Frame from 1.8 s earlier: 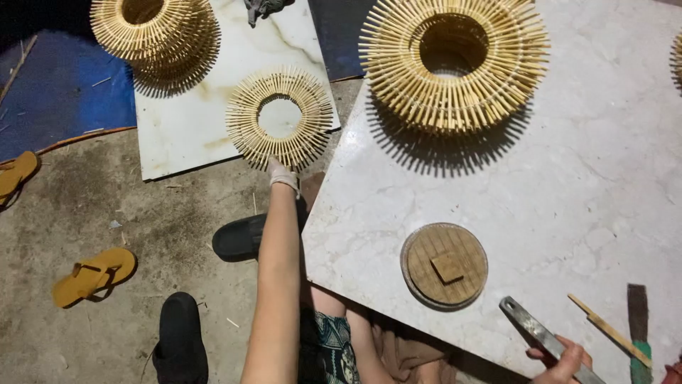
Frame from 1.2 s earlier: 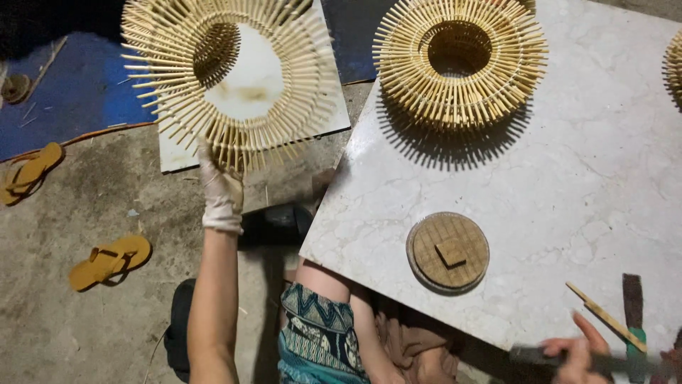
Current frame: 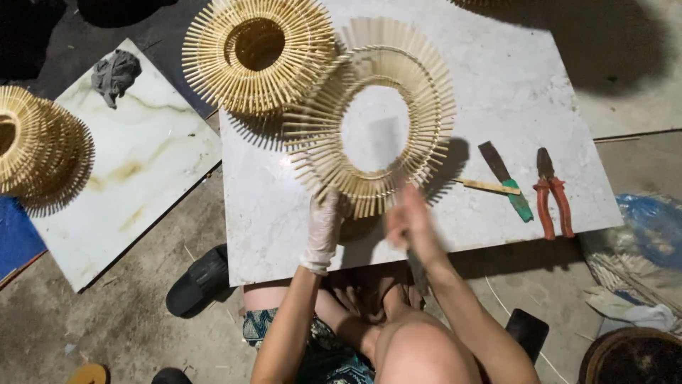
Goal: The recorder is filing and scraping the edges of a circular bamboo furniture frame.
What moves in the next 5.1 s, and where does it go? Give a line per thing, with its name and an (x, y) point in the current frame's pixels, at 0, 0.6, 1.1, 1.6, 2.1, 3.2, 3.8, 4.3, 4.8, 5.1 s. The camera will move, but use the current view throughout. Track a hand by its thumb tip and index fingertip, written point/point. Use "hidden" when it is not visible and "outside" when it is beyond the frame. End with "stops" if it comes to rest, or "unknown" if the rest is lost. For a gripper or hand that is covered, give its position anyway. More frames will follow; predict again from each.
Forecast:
spoked bamboo ring frame: (371, 123) (375, 131) (407, 135) (341, 112) (368, 133) (401, 119) (352, 127) (371, 133) (384, 136) (408, 136)
flat metal file: (405, 213) (384, 213) (457, 201) (417, 198) (388, 228) (423, 215) (418, 217) (392, 215) (382, 221) (437, 210)
left hand: (333, 189)/(339, 193) (340, 193)/(340, 189) (342, 206)/(315, 177) (299, 178)/(302, 165) (319, 191)/(324, 185) (346, 187)/(329, 139) (299, 179)/(303, 171) (318, 188)/(319, 175) (336, 191)/(338, 180) (335, 204)/(281, 157)
right hand: (396, 199)/(388, 173) (387, 206)/(382, 209) (449, 165)/(434, 137) (406, 196)/(395, 164) (382, 211)/(370, 189) (414, 193)/(397, 163) (397, 207)/(390, 175) (385, 208)/(379, 183) (382, 214)/(371, 187) (435, 184)/(420, 150)

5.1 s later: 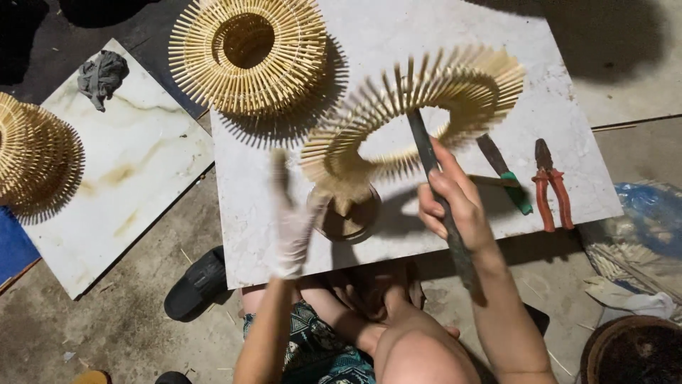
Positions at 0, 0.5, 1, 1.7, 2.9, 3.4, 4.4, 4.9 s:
spoked bamboo ring frame: (410, 123) (376, 116) (352, 116) (352, 125) (340, 216) (337, 217) (344, 213) (351, 216)
flat metal file: (443, 201) (395, 190) (405, 195) (381, 213) (477, 180) (465, 179) stops
left hand: (336, 196)/(278, 147) (319, 179)/(319, 164) (305, 177)/(310, 167) (293, 180)/(298, 169) (336, 289)/(334, 258) (373, 231)/(360, 181) (311, 235)/(304, 228) (328, 252)/(316, 238)
right hand: (439, 173)/(422, 137) (392, 194)/(380, 155) (388, 206)/(379, 172) (381, 222)/(369, 190) (478, 188)/(503, 162) (415, 267)/(418, 280) (369, 183)/(369, 180) (344, 183)/(360, 180)

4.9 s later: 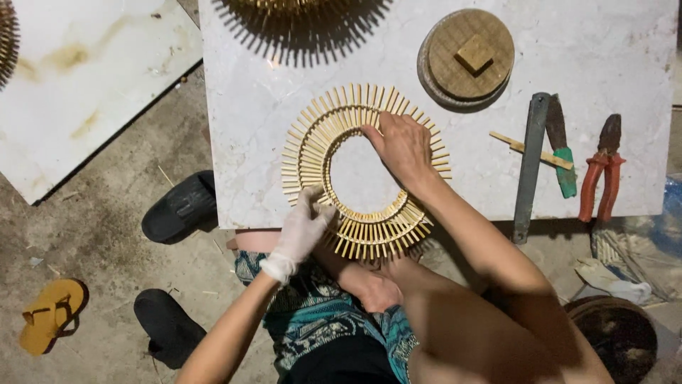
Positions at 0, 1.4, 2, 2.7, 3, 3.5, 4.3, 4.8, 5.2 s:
left hand: (334, 209)/(320, 187) (325, 181)/(318, 149) (323, 186)/(307, 151) (329, 174)/(334, 149) (325, 187)/(319, 154) (331, 187)/(319, 152) (328, 182)/(328, 148) (336, 158)/(338, 125) (317, 174)/(302, 144)
right hand: (365, 129)/(384, 128) (367, 139)/(387, 143) (405, 148)/(411, 132) (372, 124)/(392, 124) (414, 146)/(414, 139) (388, 145)/(395, 136) (400, 204)/(413, 158) (415, 191)/(419, 175) (405, 176)/(409, 162)

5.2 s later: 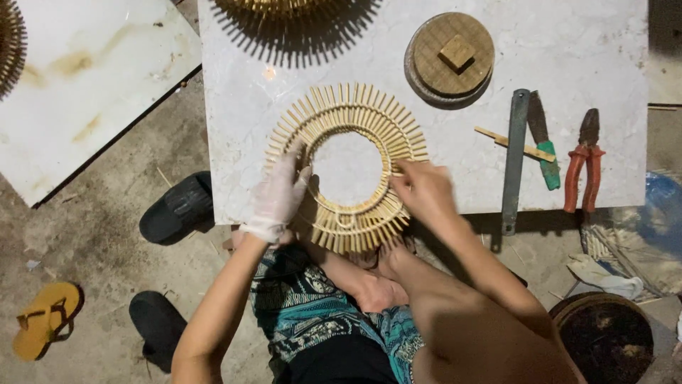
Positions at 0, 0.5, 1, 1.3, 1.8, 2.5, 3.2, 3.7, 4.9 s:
spoked bamboo ring frame: (347, 167) (355, 158) (355, 170) (356, 178) (357, 168) (362, 174) (324, 173) (364, 158) (368, 154)
round wooden disc with square knob: (451, 58) (451, 58) (451, 58) (451, 58) (451, 58) (451, 58) (443, 85) (362, 161) (367, 156)
small flat bamboo stick: (516, 145) (516, 145) (516, 145) (516, 145) (516, 145) (516, 145) (516, 145) (516, 145) (501, 144)
left hand: (307, 174)/(292, 145) (381, 172)/(364, 119) (406, 186)/(390, 131) (334, 140)/(326, 125) (308, 180)/(296, 145) (323, 184)/(319, 152) (273, 157)/(269, 140) (307, 143)/(302, 130) (387, 171)/(375, 108)
right hand: (394, 176)/(398, 162) (429, 203)/(438, 218) (420, 225)/(413, 226) (470, 159)/(464, 155) (405, 141)/(409, 137) (367, 127)/(386, 126) (427, 89)/(456, 70) (456, 148)/(447, 137) (504, 159)/(526, 143)

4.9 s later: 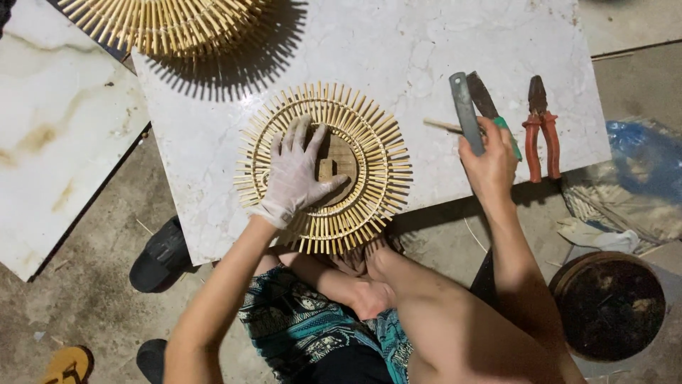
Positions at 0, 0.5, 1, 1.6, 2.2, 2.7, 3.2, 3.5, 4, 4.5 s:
spoked bamboo ring frame: (324, 167) (312, 172) (311, 168) (315, 172) (300, 186) (305, 176) stops
flat metal file: (475, 139) (429, 172) (440, 174) (452, 171) (433, 206) (424, 213) (410, 175) (407, 164) (435, 180) (419, 189)
round wooden disc with square knob: (323, 170) (314, 175) (315, 173) (317, 175) (302, 188) (305, 176) stops
small flat bamboo stick: (453, 128) (440, 169) (431, 171) (458, 133) stops
left hand: (346, 180)/(320, 122) (335, 187)/(333, 131) (339, 186)/(335, 130) (338, 186)/(332, 131) (325, 188)/(298, 137) (322, 185)/(283, 142) (326, 187)/(299, 138) (326, 187)/(301, 140) (323, 183)/(279, 131) (329, 189)/(306, 132)
right hand: (462, 141)/(480, 121) (413, 178)/(408, 162) (420, 179)/(420, 166) (424, 172)/(431, 169) (418, 185)/(419, 159) (406, 184)/(400, 158) (386, 149)/(378, 127) (377, 137)/(366, 121) (414, 151)/(408, 123) (392, 158)/(385, 135)

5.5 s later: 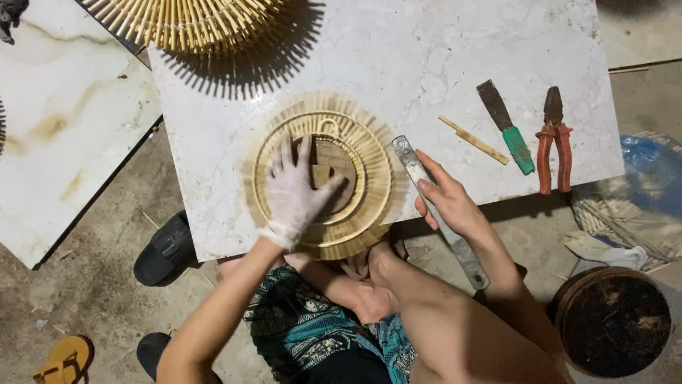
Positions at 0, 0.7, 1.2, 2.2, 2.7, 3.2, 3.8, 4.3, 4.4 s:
flat metal file: (440, 212) (435, 183) (432, 213) (424, 217) (427, 204) (426, 194) (409, 177) (414, 182) (423, 184)
left hand: (347, 183)/(313, 133) (346, 187)/(330, 136) (347, 172)/(316, 130) (345, 180)/(324, 135) (344, 179)/(323, 136) (342, 191)/(330, 143) (329, 204)/(338, 155) (331, 200)/(338, 152) (334, 196)/(335, 147)
right hand: (418, 185)/(414, 156) (410, 155)/(406, 130) (418, 176)/(419, 149) (413, 173)/(406, 165) (407, 168)/(404, 145) (404, 164)/(399, 141) (385, 148)/(378, 125) (389, 156)/(375, 133) (400, 158)/(391, 133)

